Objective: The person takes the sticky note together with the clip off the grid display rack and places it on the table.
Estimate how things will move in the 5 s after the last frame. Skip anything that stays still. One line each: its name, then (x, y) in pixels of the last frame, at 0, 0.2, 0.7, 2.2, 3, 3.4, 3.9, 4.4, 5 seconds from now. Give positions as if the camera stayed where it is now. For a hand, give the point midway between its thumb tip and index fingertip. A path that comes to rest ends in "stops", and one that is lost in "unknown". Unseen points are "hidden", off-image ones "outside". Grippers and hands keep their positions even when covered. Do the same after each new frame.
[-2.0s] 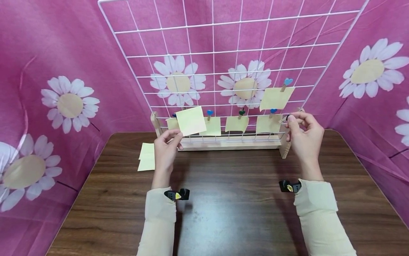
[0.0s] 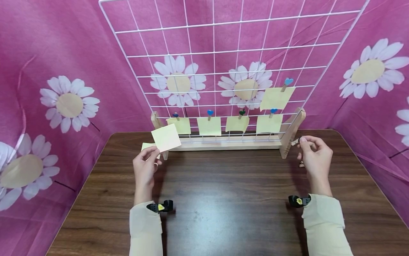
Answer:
yellow sticky note: (166, 138) (163, 140) (155, 144) (146, 163) (147, 166) stops
purple heart wooden clip: (296, 142) (297, 143) (298, 148) (296, 157) stops
left hand: (160, 150) (157, 151) (149, 154) (138, 171) (137, 174) (137, 174) (136, 174) (137, 174) (143, 166)
right hand: (308, 138) (309, 140) (311, 145) (308, 154) stops

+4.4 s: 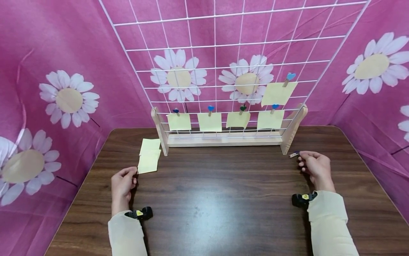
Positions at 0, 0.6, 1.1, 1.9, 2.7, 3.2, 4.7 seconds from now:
left hand: (137, 170) (143, 162) (172, 156) (200, 150) (218, 140) (231, 133) (250, 120)
right hand: (307, 154) (307, 151) (311, 142) (313, 134) (313, 125) (312, 119) (305, 88)

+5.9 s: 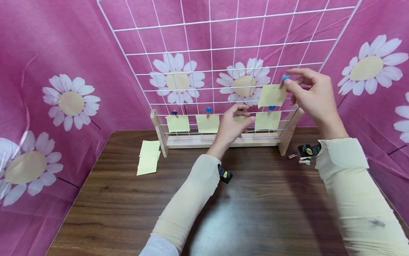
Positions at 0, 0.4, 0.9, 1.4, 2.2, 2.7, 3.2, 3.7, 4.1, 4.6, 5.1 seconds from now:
yellow sticky note: (273, 95) (273, 95) (273, 95) (275, 95) (273, 96) (270, 99) (260, 101) (248, 104) (237, 108) (224, 112) (218, 116)
light blue heart wooden clip: (284, 80) (285, 80) (284, 81) (284, 81) (284, 82) (286, 79) (288, 78) (292, 81) (292, 83) (293, 89) (294, 98)
left hand: (258, 112) (264, 108) (269, 105) (273, 101) (269, 103) (264, 106) (254, 107) (243, 111) (233, 115) (219, 118) (211, 121)
right hand: (290, 75) (289, 77) (289, 76) (288, 77) (290, 76) (295, 71) (298, 70) (302, 73) (302, 75) (303, 81) (304, 91)

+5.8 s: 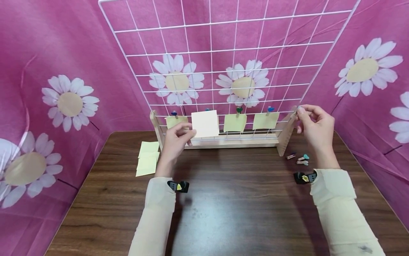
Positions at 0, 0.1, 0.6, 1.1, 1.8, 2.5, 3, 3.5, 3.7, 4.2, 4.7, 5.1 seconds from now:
yellow sticky note: (205, 124) (204, 124) (198, 130) (194, 136) (190, 146) (184, 150) (182, 152) (182, 154) (182, 154) (182, 158) stops
light blue heart wooden clip: (295, 112) (294, 114) (294, 125) (295, 134) (300, 143) (299, 148) (297, 152) (296, 154) stops
left hand: (198, 129) (197, 129) (192, 135) (188, 142) (184, 150) (178, 153) (176, 155) stops
right hand: (305, 107) (305, 110) (305, 120) (304, 130) (310, 139) (310, 148) (308, 152) (306, 154) (306, 154) (308, 154) (307, 152) (293, 146)

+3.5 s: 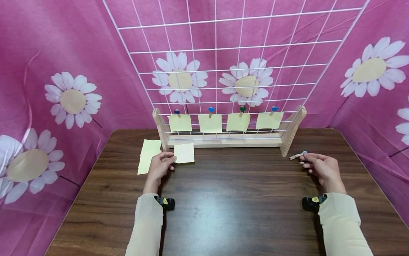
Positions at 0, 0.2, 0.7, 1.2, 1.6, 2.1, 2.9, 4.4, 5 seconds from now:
left hand: (178, 157) (178, 157) (177, 156) (176, 157) (176, 155) (176, 150) (178, 138) (176, 131) (176, 133)
right hand: (310, 155) (310, 155) (312, 155) (312, 152) (297, 146) (282, 137) (248, 126) (188, 117) (177, 111)

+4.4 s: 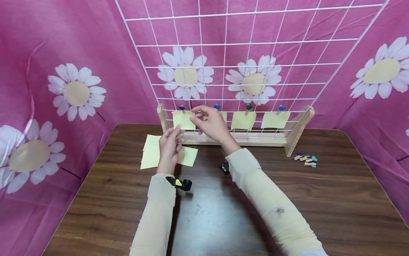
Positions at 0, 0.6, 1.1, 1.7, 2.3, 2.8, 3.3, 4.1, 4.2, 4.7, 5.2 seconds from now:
yellow sticky note: (183, 119) (183, 119) (179, 121) (180, 121) (183, 124) (186, 126) (189, 128) (193, 132) (193, 132) (196, 135) (198, 139)
dark blue heart wooden clip: (182, 109) (182, 109) (183, 109) (186, 109) (194, 110) (215, 113) (228, 115) (252, 121) (253, 121) (262, 126) (277, 135)
left hand: (180, 128) (180, 130) (179, 129) (179, 130) (179, 133) (180, 134) (182, 135) (185, 136) (186, 136) (188, 139) (191, 143)
right hand: (194, 114) (182, 107) (183, 109) (187, 107) (199, 107) (219, 110) (233, 113) (258, 117) (259, 118) (269, 123) (284, 135)

